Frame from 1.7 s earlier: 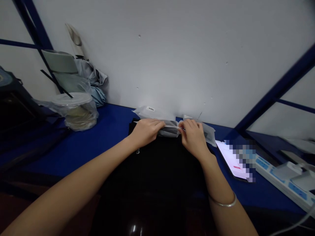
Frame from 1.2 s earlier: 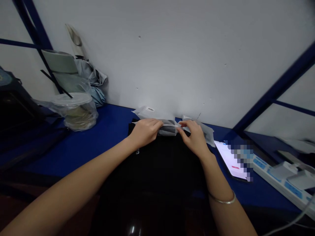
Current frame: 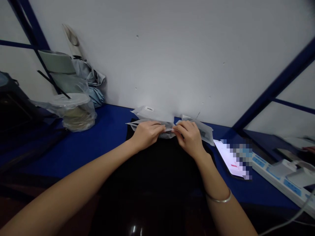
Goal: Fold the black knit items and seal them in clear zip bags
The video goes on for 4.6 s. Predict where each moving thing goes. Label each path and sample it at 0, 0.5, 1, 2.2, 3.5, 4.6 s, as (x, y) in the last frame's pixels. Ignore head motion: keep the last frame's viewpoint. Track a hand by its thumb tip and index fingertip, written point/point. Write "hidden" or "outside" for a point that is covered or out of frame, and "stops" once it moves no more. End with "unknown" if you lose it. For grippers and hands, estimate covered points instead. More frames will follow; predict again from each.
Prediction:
clear zip bag packed with black knit: (161, 128) (163, 127) (164, 123) (193, 118) stops
black knit item: (163, 154) (163, 154) (163, 154) (163, 154) (164, 139) (166, 138)
left hand: (163, 129)/(166, 129) (162, 128)/(163, 125) (163, 129)/(166, 126) (168, 170)/(159, 165) (145, 135)/(151, 128) (150, 133)/(147, 126)
right hand: (173, 130)/(172, 130) (182, 126)/(180, 128) (174, 132)/(168, 124) (166, 139)/(177, 143) (183, 131)/(182, 128) (185, 136)/(186, 137)

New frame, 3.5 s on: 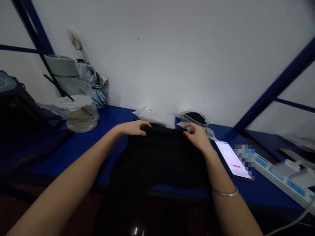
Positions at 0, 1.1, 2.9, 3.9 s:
black knit item: (165, 139) (168, 139) (169, 133) (168, 138)
left hand: (146, 135)/(152, 128) (151, 133)/(149, 127) (150, 121)/(147, 122) (148, 130)/(144, 130)
right hand: (184, 132)/(184, 129) (187, 136)/(187, 137) (197, 129)/(196, 129) unknown

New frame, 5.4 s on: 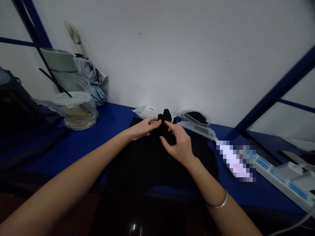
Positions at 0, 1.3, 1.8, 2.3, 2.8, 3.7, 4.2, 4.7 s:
black knit item: (164, 127) (158, 132) (158, 135) (167, 122) (152, 131) (166, 123) (175, 122) (174, 125)
clear zip bag with barcode label: (153, 113) (153, 113) (159, 110) (161, 101) (166, 95) (165, 100) (174, 107) (171, 110)
left hand: (163, 122)/(162, 121) (150, 121)/(151, 119) (145, 120)/(150, 117) (148, 121)/(155, 115) (154, 121)/(160, 114) (157, 133)/(174, 122) (166, 133)/(165, 131) (168, 141)/(165, 147)
right hand: (166, 137)/(165, 121) (163, 137)/(158, 132) (164, 139)/(154, 129) (169, 131)/(162, 122) (153, 141)/(145, 140) (169, 126)/(163, 123) (170, 124)/(174, 112) (164, 124)/(170, 112)

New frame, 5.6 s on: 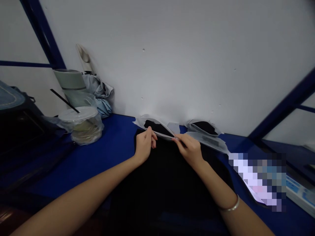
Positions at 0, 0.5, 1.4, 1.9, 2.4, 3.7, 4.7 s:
black knit item: (159, 128) (149, 129) (170, 130) (187, 122) (200, 119) (203, 119) (203, 119)
clear zip bag with barcode label: (157, 127) (154, 128) (170, 129) (186, 122) (199, 119) (202, 119) (202, 119)
black knit item: hidden hidden (170, 160) (170, 160) (170, 160) (170, 150) (177, 150)
left hand: (152, 128)/(157, 140) (170, 145)/(171, 144) (147, 123)/(147, 124) (164, 143)/(166, 136) (182, 179)/(174, 175) (150, 127)/(155, 135) (153, 139)/(153, 133)
right hand: (175, 139)/(172, 137) (171, 143)/(167, 144) (195, 129)/(192, 130) (201, 133)/(193, 119) (207, 130)/(202, 121) (193, 143)/(190, 142) (196, 149)/(203, 150)

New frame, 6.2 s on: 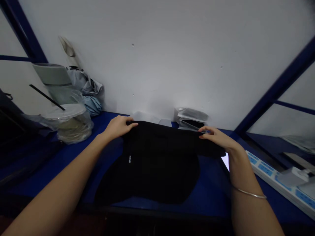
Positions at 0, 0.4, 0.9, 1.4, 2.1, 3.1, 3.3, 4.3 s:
black knit item: (168, 139) (170, 145) (182, 140) (160, 142) (162, 133) (155, 136) (156, 138) (157, 135)
left hand: (138, 125)/(135, 125) (144, 125)/(144, 125) (165, 156)/(174, 150) (161, 132)/(161, 135) (157, 138)/(159, 141) (153, 129)/(154, 128) (154, 128)/(158, 130) (147, 120)/(157, 132)
right hand: (199, 136)/(197, 133) (199, 144)/(202, 142) (201, 123)/(198, 117) (161, 136)/(158, 131) (165, 136)/(169, 123) (174, 140)/(162, 128) (164, 145)/(155, 132) (164, 146)/(154, 137)

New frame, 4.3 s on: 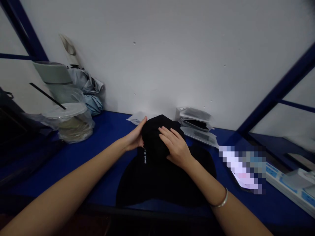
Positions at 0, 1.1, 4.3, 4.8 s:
black knit item: (158, 135) (162, 140) (151, 141) (151, 144)
clear zip bag: (138, 118) (152, 121) hidden (166, 123)
left hand: (149, 119)/(158, 132) (140, 128)/(143, 123) unknown
right hand: (166, 146)/(156, 137) (169, 149)/(149, 138) (153, 158)/(143, 162) (156, 158)/(149, 156)

